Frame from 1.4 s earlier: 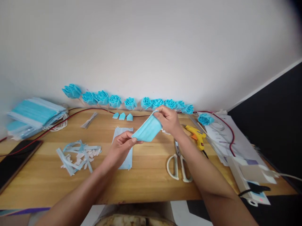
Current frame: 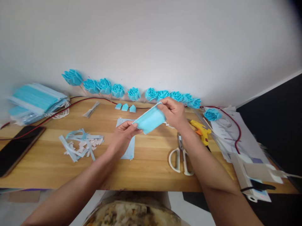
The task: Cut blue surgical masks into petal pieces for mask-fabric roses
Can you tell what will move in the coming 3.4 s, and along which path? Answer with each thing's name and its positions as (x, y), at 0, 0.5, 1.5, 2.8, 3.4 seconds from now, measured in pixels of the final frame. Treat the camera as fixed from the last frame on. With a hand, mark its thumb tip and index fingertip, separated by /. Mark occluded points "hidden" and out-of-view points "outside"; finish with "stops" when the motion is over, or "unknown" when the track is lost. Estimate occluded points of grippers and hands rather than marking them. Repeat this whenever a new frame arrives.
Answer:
blue mask fabric piece: (150, 119) (152, 120) (144, 115) (139, 114) (144, 119)
left hand: (140, 123)/(136, 126) (141, 125)/(138, 127) (150, 111)/(147, 109) (136, 104)/(134, 108) (145, 109)/(142, 113)
right hand: (157, 105)/(158, 109) (158, 103)/(159, 108) (147, 113)/(145, 98) (140, 117)/(146, 123) (148, 109)/(148, 108)

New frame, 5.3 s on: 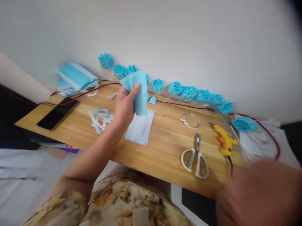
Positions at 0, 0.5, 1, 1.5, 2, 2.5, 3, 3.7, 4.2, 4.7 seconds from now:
blue mask fabric piece: (137, 90) (151, 134) (150, 125) (160, 119) (157, 121) (158, 132) (160, 197) (143, 145) (153, 102) (140, 94)
white-handled scissors: (196, 155) (196, 155) (196, 155) (190, 151) (189, 149) (189, 149) (189, 149) (189, 149) (192, 147) (173, 121)
small white mask scrap: (198, 139) (198, 139) (198, 139) (198, 139) (196, 133) (194, 128) (116, 112) hidden hidden hidden
left hand: (140, 80)/(138, 85) (159, 128)/(154, 129) (159, 120)/(153, 118) (170, 113)/(162, 111) (166, 117)/(158, 116) (167, 128)/(157, 128) (165, 211)/(159, 195) (152, 139)/(145, 140) (159, 96)/(153, 97) (142, 85)/(141, 90)

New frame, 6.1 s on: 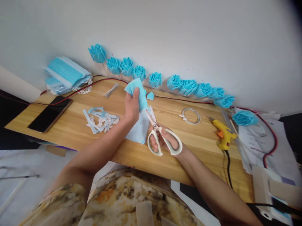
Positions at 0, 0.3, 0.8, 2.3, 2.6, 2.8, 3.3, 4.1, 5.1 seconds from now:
blue mask fabric piece: (138, 92) (139, 93) (139, 93) (146, 97) (151, 101) (152, 101) (152, 103) (157, 108) (161, 115)
white-handled scissors: (159, 132) (158, 132) (158, 131) (179, 135) (182, 137) stops
left hand: (137, 86)/(138, 88) (138, 86)/(139, 89) (138, 87)/(139, 89) (145, 88)/(145, 90) (151, 93)/(148, 96) (155, 95)/(151, 97) (155, 94)/(151, 99) (163, 102)/(158, 106) (168, 109)/(158, 114)
right hand: (162, 129)/(153, 132) (161, 129)/(153, 133) (161, 127)/(151, 131) (180, 139)/(177, 129) (161, 125)/(159, 120) (152, 117)/(157, 123) (153, 119)/(158, 130) (171, 97)/(164, 110) (169, 110)/(168, 120)

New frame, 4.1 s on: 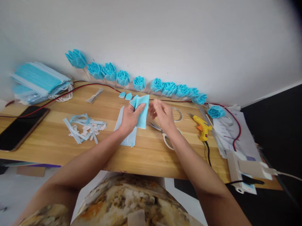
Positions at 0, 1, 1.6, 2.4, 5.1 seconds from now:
blue mask fabric piece: (142, 110) (146, 116) (148, 120) (146, 116) (121, 96)
white-handled scissors: (165, 134) (165, 134) (165, 134) (165, 134) (145, 132)
left hand: (147, 104)/(142, 108) (151, 109)/(144, 116) (156, 115)/(149, 119) (151, 109)/(144, 114) (119, 88)/(121, 94)
right hand: (152, 99)/(149, 111) (152, 110)/(153, 120) (160, 105)/(159, 115) (153, 110)/(152, 121) (149, 127)/(139, 135)

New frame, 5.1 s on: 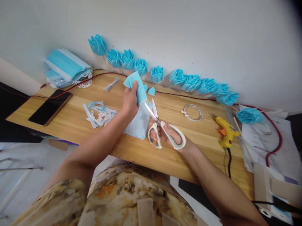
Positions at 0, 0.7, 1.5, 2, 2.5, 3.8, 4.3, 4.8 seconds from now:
blue mask fabric piece: (138, 87) (140, 87) (144, 90) (143, 91) (146, 93) stops
left hand: (137, 77)/(138, 84) (138, 79)/(139, 84) (141, 83)/(144, 86) (140, 83)/(142, 87) (144, 86)/(146, 89) stops
right hand: (165, 122)/(152, 129) (165, 121)/(153, 127) (164, 120)/(153, 125) stops

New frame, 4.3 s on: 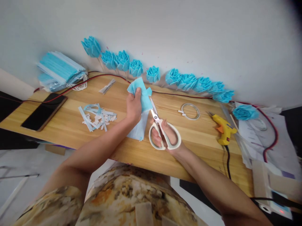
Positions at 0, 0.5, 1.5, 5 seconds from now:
blue mask fabric piece: (143, 94) (142, 93) (142, 93) (136, 90)
left hand: (138, 86)/(141, 91) (137, 86)/(140, 90) (141, 85)/(142, 88) (135, 80)/(136, 88)

